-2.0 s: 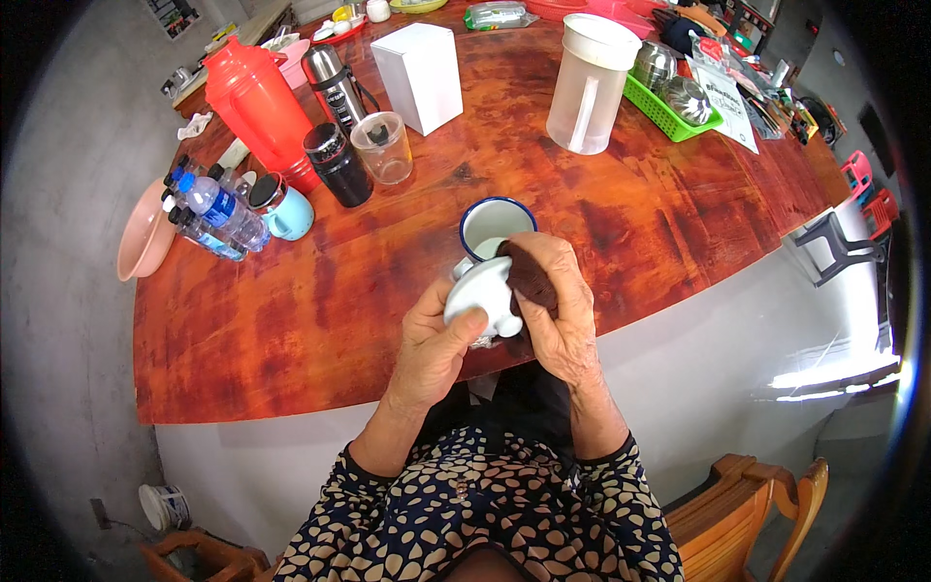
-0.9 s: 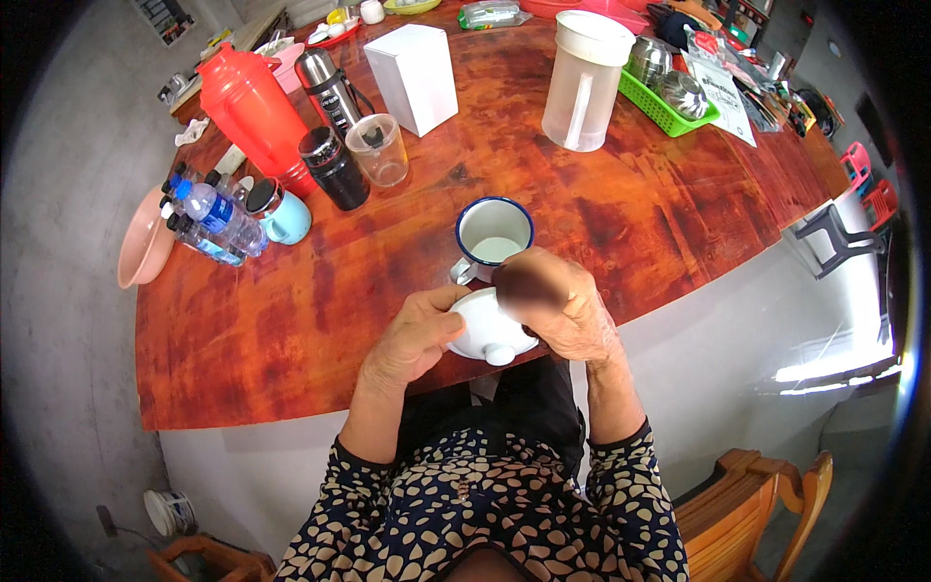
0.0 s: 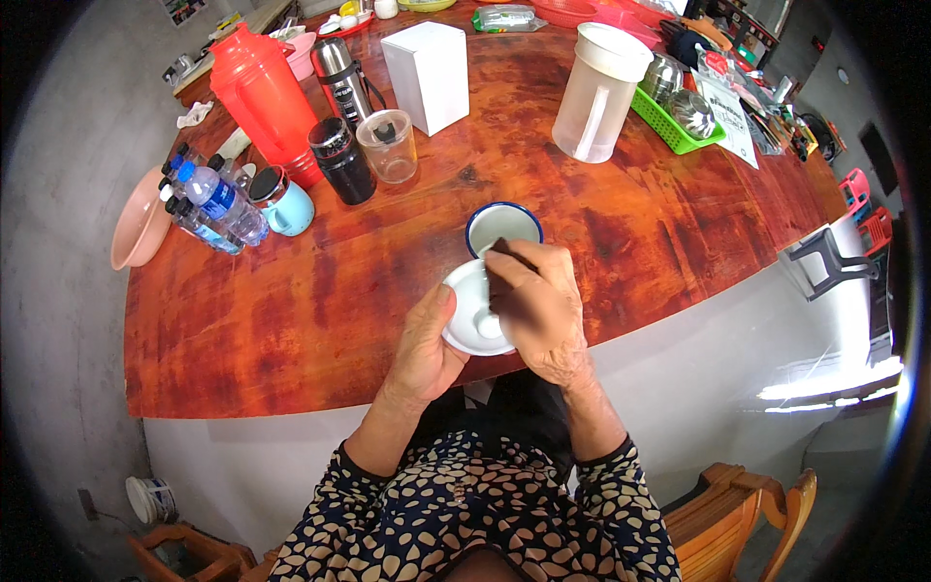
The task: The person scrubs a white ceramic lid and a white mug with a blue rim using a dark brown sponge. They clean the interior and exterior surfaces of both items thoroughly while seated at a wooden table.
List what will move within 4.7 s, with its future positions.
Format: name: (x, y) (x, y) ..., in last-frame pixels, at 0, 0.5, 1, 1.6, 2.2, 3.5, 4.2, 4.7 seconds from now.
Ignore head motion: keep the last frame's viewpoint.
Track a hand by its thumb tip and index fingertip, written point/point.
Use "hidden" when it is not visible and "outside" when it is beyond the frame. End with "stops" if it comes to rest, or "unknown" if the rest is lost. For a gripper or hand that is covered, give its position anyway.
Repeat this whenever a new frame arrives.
white ceramic lid with knob: (477, 308) (470, 306) (468, 282) (461, 266) (489, 293) (472, 282) (477, 290) (465, 269)
dark brown cleaning cloth: (505, 282) (501, 285) (499, 304) (464, 326) (528, 284) (519, 334) (520, 285) (456, 339)
left hand: (438, 287)/(478, 268) (416, 280)/(473, 260) (412, 275)/(466, 253) (407, 279)/(465, 256) (464, 308)/(487, 286) (412, 276)/(459, 250) (419, 278)/(466, 255) (416, 282)/(454, 260)
right hand: (497, 307)/(492, 257) (494, 318)/(488, 262) (493, 318)/(500, 272) (469, 352)/(453, 323) (510, 294)/(527, 264) (527, 328)/(535, 295) (512, 279)/(517, 242) (477, 345)/(461, 300)

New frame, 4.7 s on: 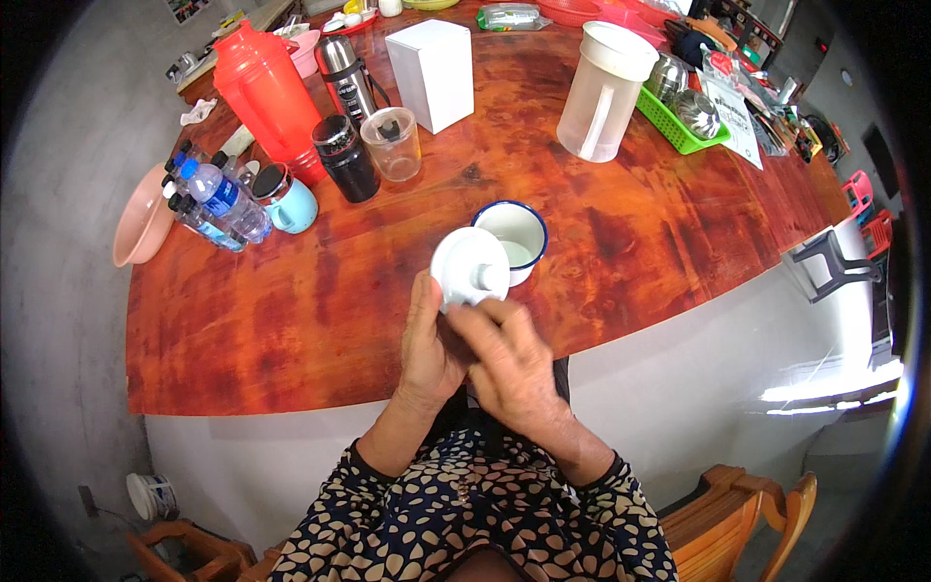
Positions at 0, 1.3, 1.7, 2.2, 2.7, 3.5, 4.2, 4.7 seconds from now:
white ceramic lid with knob: (470, 268) (423, 272) (410, 280) (403, 266) stops
white mug with blue rim: (511, 242) (511, 242) (511, 242) (511, 242) (511, 242) (516, 236) (512, 273) (498, 273)
dark brown cleaning cloth: (460, 338) (463, 317) (471, 325) (470, 322) (467, 323) (499, 327) (500, 295) (493, 291)
left hand: (420, 280)/(459, 258) (368, 274)/(406, 247) (374, 266)/(393, 263) (414, 262)/(389, 238) (414, 267)/(398, 250) (513, 281)/(511, 254) (496, 312)/(489, 299) (496, 324)/(484, 307)
right hand: (481, 344)/(465, 299) (471, 341)/(460, 315) (472, 338)/(468, 319) (471, 336)/(468, 316) (468, 337)/(467, 316) (494, 333)/(494, 311) (508, 309)/(509, 272) (505, 316)/(497, 277)

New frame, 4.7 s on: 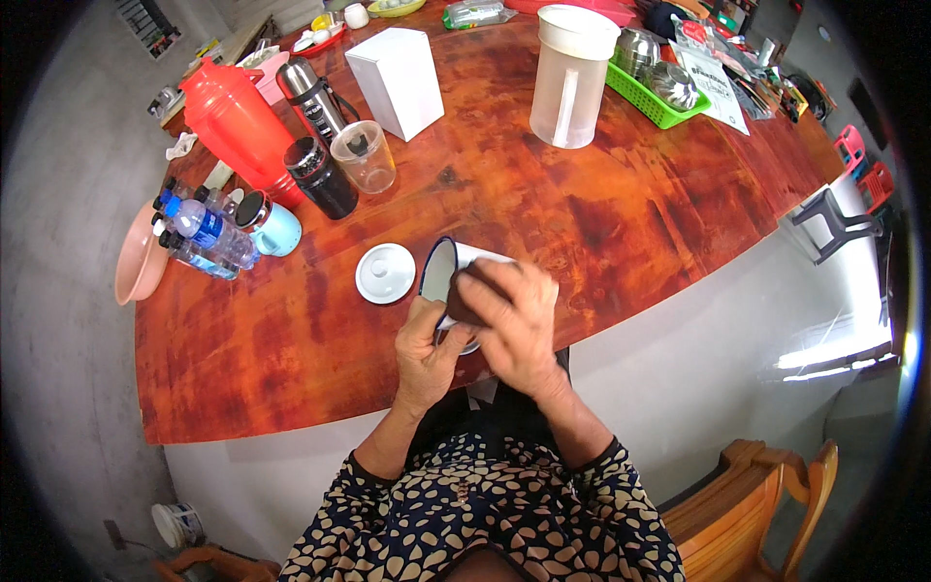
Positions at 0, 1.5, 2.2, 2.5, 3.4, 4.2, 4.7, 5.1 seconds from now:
white mug with blue rim: (460, 279) (500, 321) (498, 320) (503, 312) (478, 319) (487, 346) (479, 300) (489, 308)
dark brown cleaning cloth: (468, 295) (488, 253) (537, 278) (548, 272) (466, 257) (501, 294) (540, 289) (529, 256)
left hand: (478, 326)/(465, 311) (500, 370)/(485, 354) (501, 374)/(490, 360) (501, 365)/(494, 328) (514, 363)/(504, 335) (517, 388)/(500, 375) (503, 339)/(490, 316) (520, 355)/(514, 331)
right hand: (485, 319)/(469, 281) (501, 258)/(484, 249) (549, 282)/(515, 250) (544, 297)/(544, 247) (485, 273)/(468, 245) (499, 282)/(469, 281) (549, 304)/(526, 266) (534, 291)/(521, 254)

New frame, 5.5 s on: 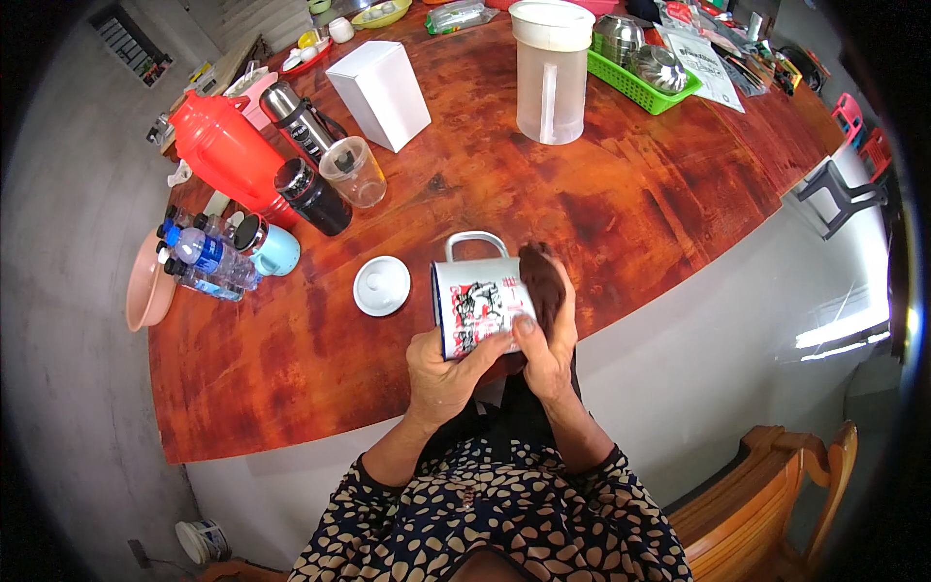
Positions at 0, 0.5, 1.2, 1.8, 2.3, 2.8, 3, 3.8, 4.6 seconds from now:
white mug with blue rim: (480, 306) (469, 339) (466, 345) (464, 320) (499, 350) (498, 375) (494, 378) (499, 406) (466, 332)
dark brown cleaning cloth: (541, 284) (475, 293) (491, 291) (506, 256) (521, 263) (509, 306) (536, 310) (550, 339) (496, 373)
left hand: (505, 338)/(498, 326) (510, 376)/(491, 371) (508, 379)/(483, 379) (476, 356)/(469, 344) (515, 400)/(505, 378) (508, 429)/(480, 421) (505, 429)/(478, 422) (492, 442)/(490, 441) (489, 388)/(468, 391)
right hand: (521, 320)/(538, 256) (487, 296)/(472, 269) (490, 306)/(479, 288) (527, 263)/(509, 252) (542, 295)/(518, 250) (520, 324)/(498, 286) (542, 328)/(524, 282) (555, 364)/(525, 316) (485, 395)/(474, 359)

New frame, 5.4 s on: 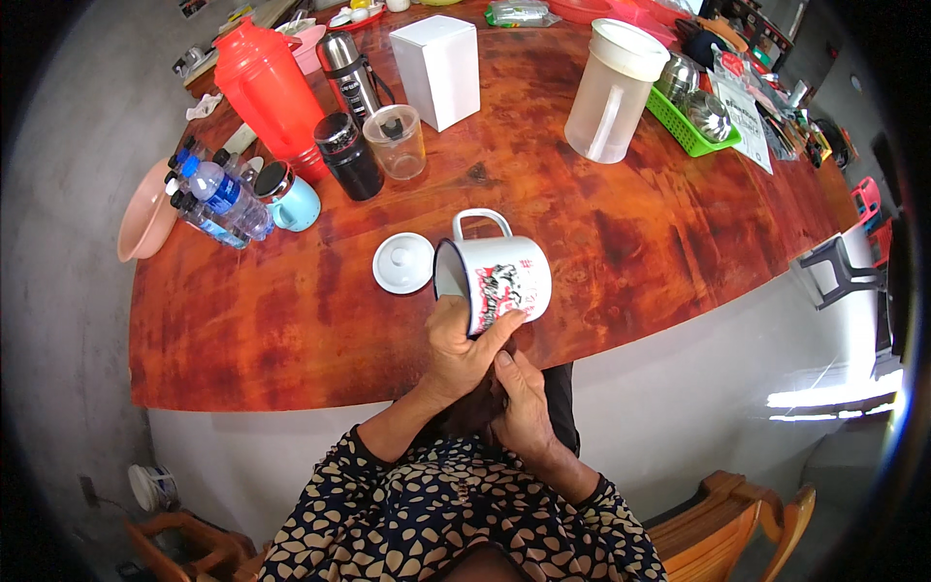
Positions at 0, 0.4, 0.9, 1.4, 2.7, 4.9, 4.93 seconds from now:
white mug with blue rim: (492, 282) (481, 309) (485, 278) (494, 298) (496, 304) (500, 350) (501, 350)
dark brown cleaning cloth: (484, 396) (545, 317) (491, 318) (557, 279) (501, 343) (523, 385) (529, 383)
left hand: (509, 314)/(502, 303) (455, 317)/(465, 282) (420, 279)/(469, 262) (432, 287)/(480, 267) (441, 333)/(495, 336) (520, 423)/(516, 389) (521, 427)/(517, 391)
right hand: (504, 354)/(481, 333) (553, 338)/(551, 276) (467, 345)/(475, 305) (572, 282)/(564, 256) (487, 364)/(488, 337) (522, 402)/(511, 389) (524, 401)/(513, 389)

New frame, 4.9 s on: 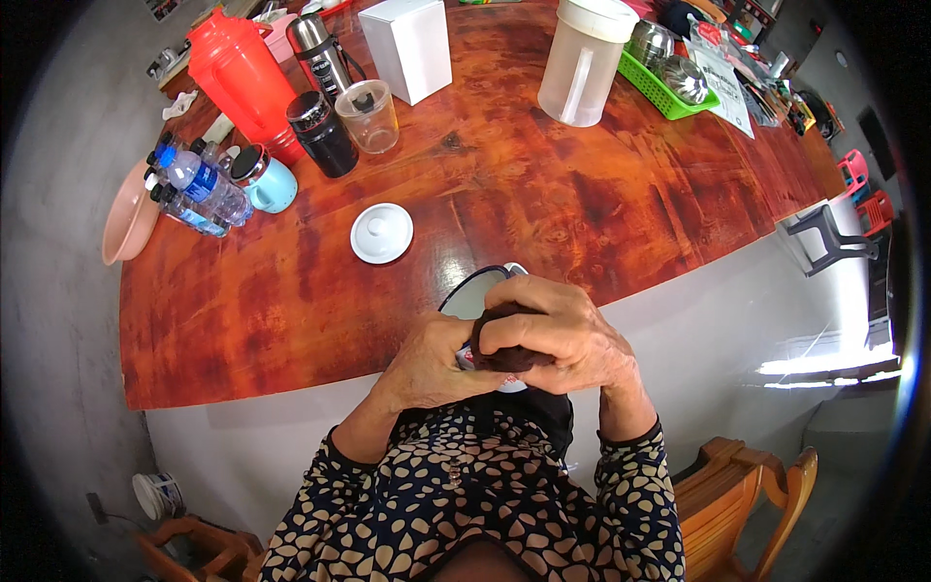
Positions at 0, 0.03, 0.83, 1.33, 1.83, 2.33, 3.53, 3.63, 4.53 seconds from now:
white mug with blue rim: (482, 308) (482, 308) (476, 323) (479, 317) (487, 310) (469, 299) (456, 292) (461, 292) (488, 341)
dark brown cleaning cloth: (506, 340) (513, 338) (515, 312) (512, 295) (518, 257) (530, 274) (478, 287) (486, 258) (520, 330)
left hand: (508, 383)/(501, 349) (509, 388)/(503, 350) (496, 357)/(468, 340) (499, 345)/(476, 331) (499, 342)/(474, 326) (467, 321)/(454, 303) (490, 334)/(482, 295) (494, 335)/(486, 296) (501, 380)/(501, 344)
right hand: (507, 359)/(494, 344) (509, 358)/(496, 344) (508, 328)/(501, 295) (508, 309)/(506, 270) (512, 270)/(506, 236) (529, 299)/(532, 257) (487, 303)/(476, 268) (498, 275)/(484, 236) (510, 340)/(492, 323)

